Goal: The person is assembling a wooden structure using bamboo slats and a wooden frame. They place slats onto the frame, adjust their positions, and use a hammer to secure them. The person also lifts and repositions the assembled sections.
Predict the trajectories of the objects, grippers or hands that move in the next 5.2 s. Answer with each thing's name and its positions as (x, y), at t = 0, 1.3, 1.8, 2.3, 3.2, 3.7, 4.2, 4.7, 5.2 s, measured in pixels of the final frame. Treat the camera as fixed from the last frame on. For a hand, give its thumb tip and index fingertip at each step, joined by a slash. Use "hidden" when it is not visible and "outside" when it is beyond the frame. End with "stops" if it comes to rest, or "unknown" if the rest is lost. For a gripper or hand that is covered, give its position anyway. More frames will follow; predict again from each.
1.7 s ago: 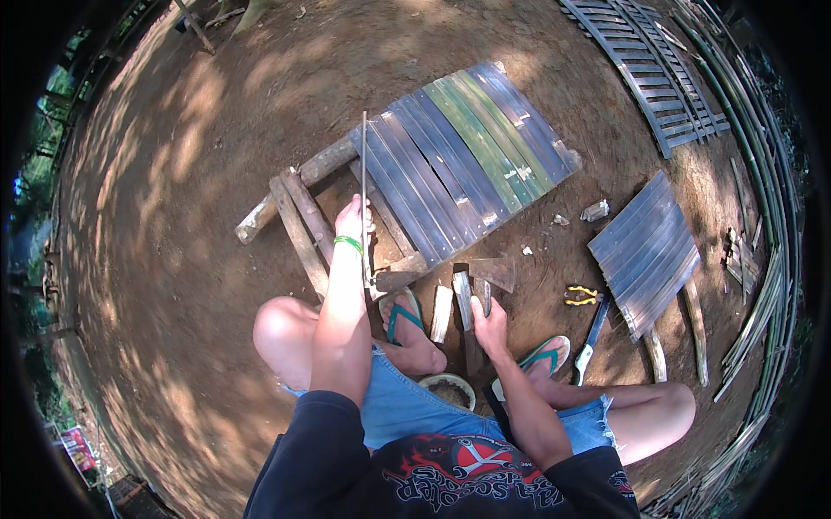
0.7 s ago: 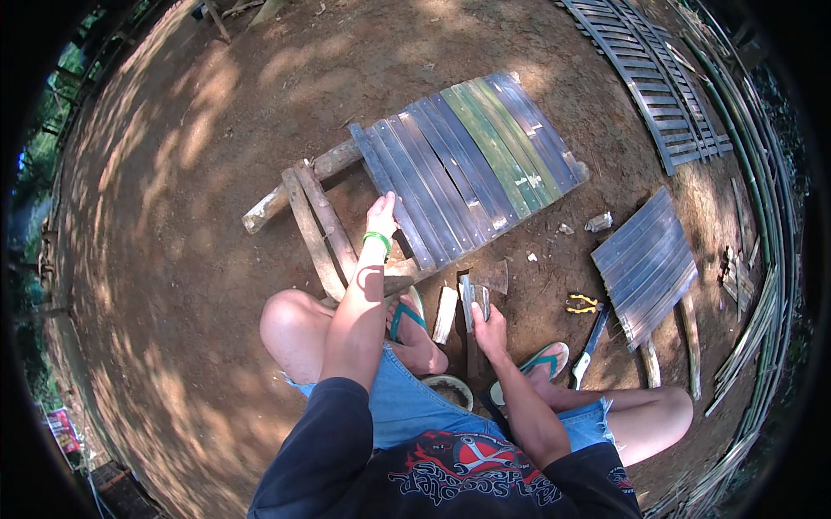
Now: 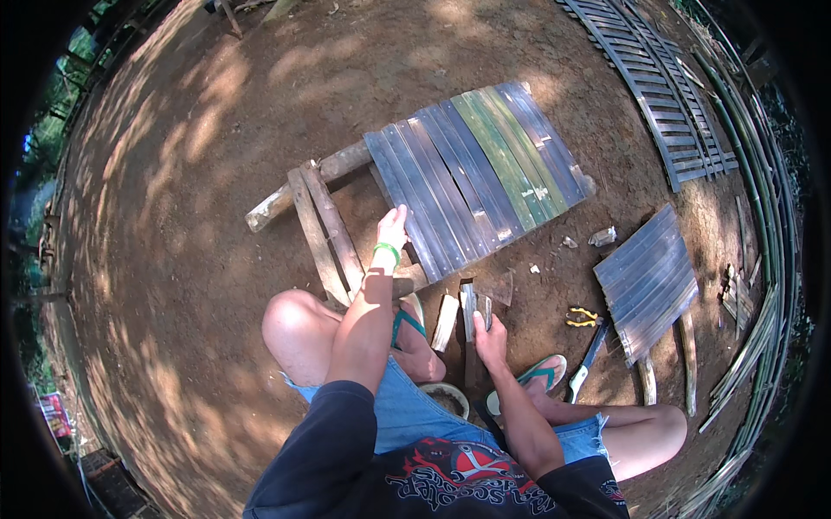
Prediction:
hatchet: (488, 305) (469, 299) (466, 296) (447, 291) (449, 292) (449, 294) (446, 288) (440, 258) (387, 146)
left hand: (404, 206)/(410, 211) (402, 203)/(402, 222) (402, 205)/(403, 221) (406, 204)/(400, 225) (406, 207)/(403, 227) (406, 206)/(403, 225) (404, 205)/(402, 223) (406, 210)/(403, 227) (413, 215)/(409, 232)
right hand: (477, 315)/(479, 323) (462, 311)/(468, 306) (459, 308)/(468, 301) (444, 305)/(459, 303) (448, 306)/(463, 301) (447, 309)/(459, 305) (446, 301)/(462, 300) (437, 274)/(452, 268) (385, 159)/(402, 157)

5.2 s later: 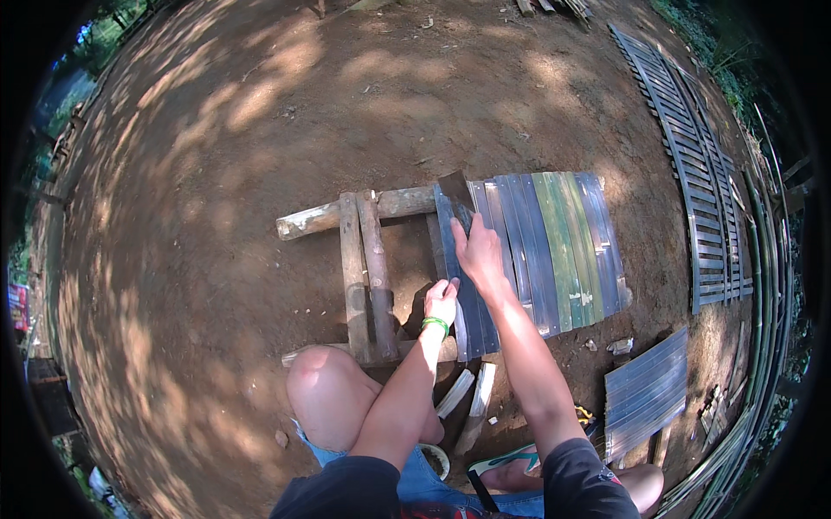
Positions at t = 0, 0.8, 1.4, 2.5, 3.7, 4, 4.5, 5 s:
hatchet: (461, 208) (454, 200) (571, 277) (569, 390) (523, 362) (615, 368) (627, 505) hidden
left hand: (457, 280)/(447, 295) (455, 278)/(450, 294) (449, 272)/(439, 273) (479, 346)/(479, 296) (465, 318)/(455, 281) (463, 318)/(451, 278) (461, 314)/(444, 272) (458, 314)/(435, 273)
right hand: (456, 222)/(471, 223) (446, 210)/(462, 217) (558, 288)/(559, 291) (550, 395)/(572, 401) (514, 387)/(509, 388) (600, 394)/(596, 394) (610, 507)/(603, 514) (577, 485)/(581, 493)

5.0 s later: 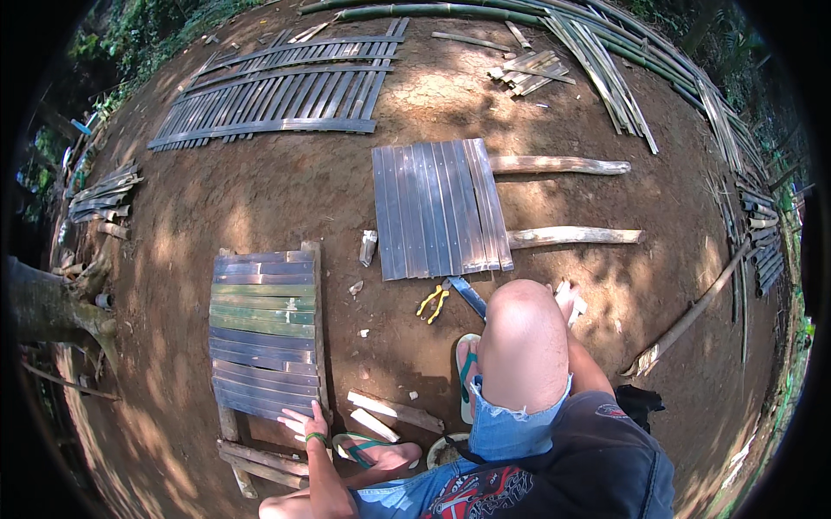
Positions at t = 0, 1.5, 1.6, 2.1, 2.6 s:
dark bamboo slat: (265, 411) (265, 411) (265, 411) (268, 415) (246, 439)
wooden frame with green and dark bamboo slats: (264, 336) (264, 336) (264, 336) (269, 345) (230, 355)
left hand: (314, 401)/(280, 409) (336, 398)/(294, 407) (339, 401)/(294, 410) (347, 405)/(302, 409) (325, 418)/(269, 417)
right hand: (549, 288)/(566, 279) (374, 194)/(381, 181) (331, 234)/(340, 217) (264, 256)/(286, 241) (206, 254)/(222, 236)

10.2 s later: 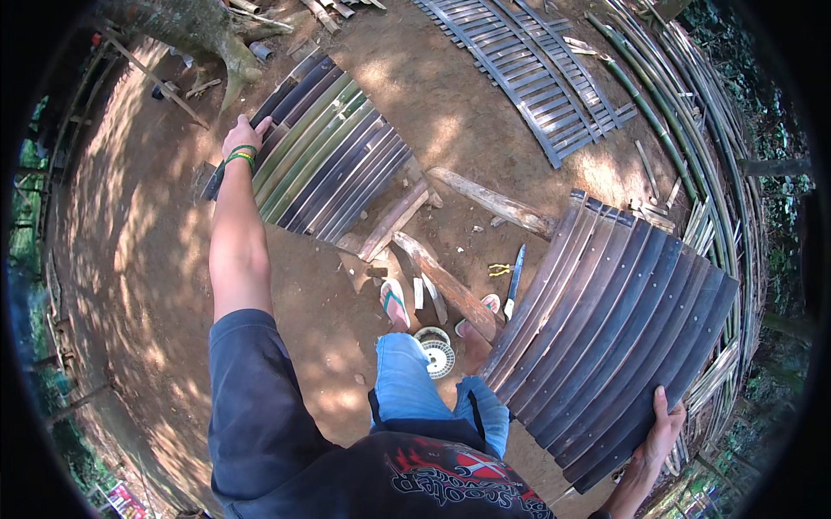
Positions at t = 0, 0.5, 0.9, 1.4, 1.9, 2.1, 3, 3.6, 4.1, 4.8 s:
smaller dark bamboo panel with two legs: (608, 331) (587, 370) (556, 354) (587, 317) (568, 336) (565, 340) (580, 320) (576, 329) (587, 321) (583, 325)
left hand: (269, 116)/(244, 123) (268, 128)/(255, 109) (270, 129)/(251, 111) (277, 130)/(256, 111) (265, 133)/(249, 109) (264, 131)/(250, 104) (255, 135)/(243, 106) (258, 135)/(246, 114) (267, 128)/(251, 105) (259, 140)/(243, 121)
right hand: (663, 387)/(659, 382) (628, 458)/(637, 448) (624, 426)/(625, 418) (654, 343)/(648, 337) (612, 363)/(609, 360) (606, 365)/(604, 363) (621, 338)/(624, 343) (620, 341)/(619, 348) (630, 337)/(635, 348) (628, 350)/(632, 362)

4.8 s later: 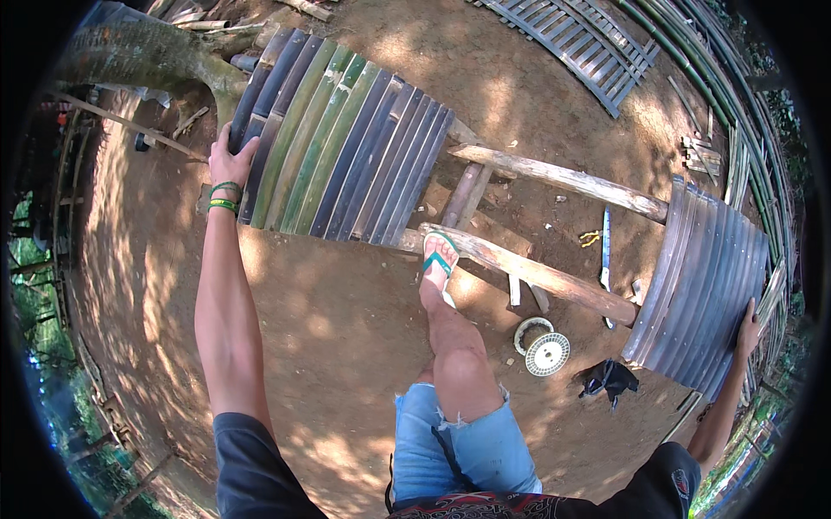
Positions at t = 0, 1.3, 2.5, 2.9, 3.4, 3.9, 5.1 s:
dark bamboo slat: (423, 179) (451, 178) (462, 178) (480, 171) (482, 177) (501, 181) (412, 168)
wooden frame with green and dark bamboo slats: (343, 145) (376, 111) (381, 117) (397, 111) (390, 128) (408, 126) (327, 119)
smaller dark bamboo panel with two legs: (697, 285) (669, 353) (655, 370) (578, 300) (567, 284) (519, 252) (484, 213)
left hand: (257, 139)/(230, 121) (274, 62)/(269, 44) (272, 84)/(263, 62) (283, 79)/(272, 58) (270, 81)/(262, 80) (282, 82)/(268, 79) (240, 74)/(226, 67)
right hand: (751, 299)/(750, 312) (709, 379)/(708, 381) (692, 420)/(703, 410) (605, 340)/(620, 330) (592, 338)/(598, 332) (552, 284)/(558, 281) (520, 244)/(522, 249)

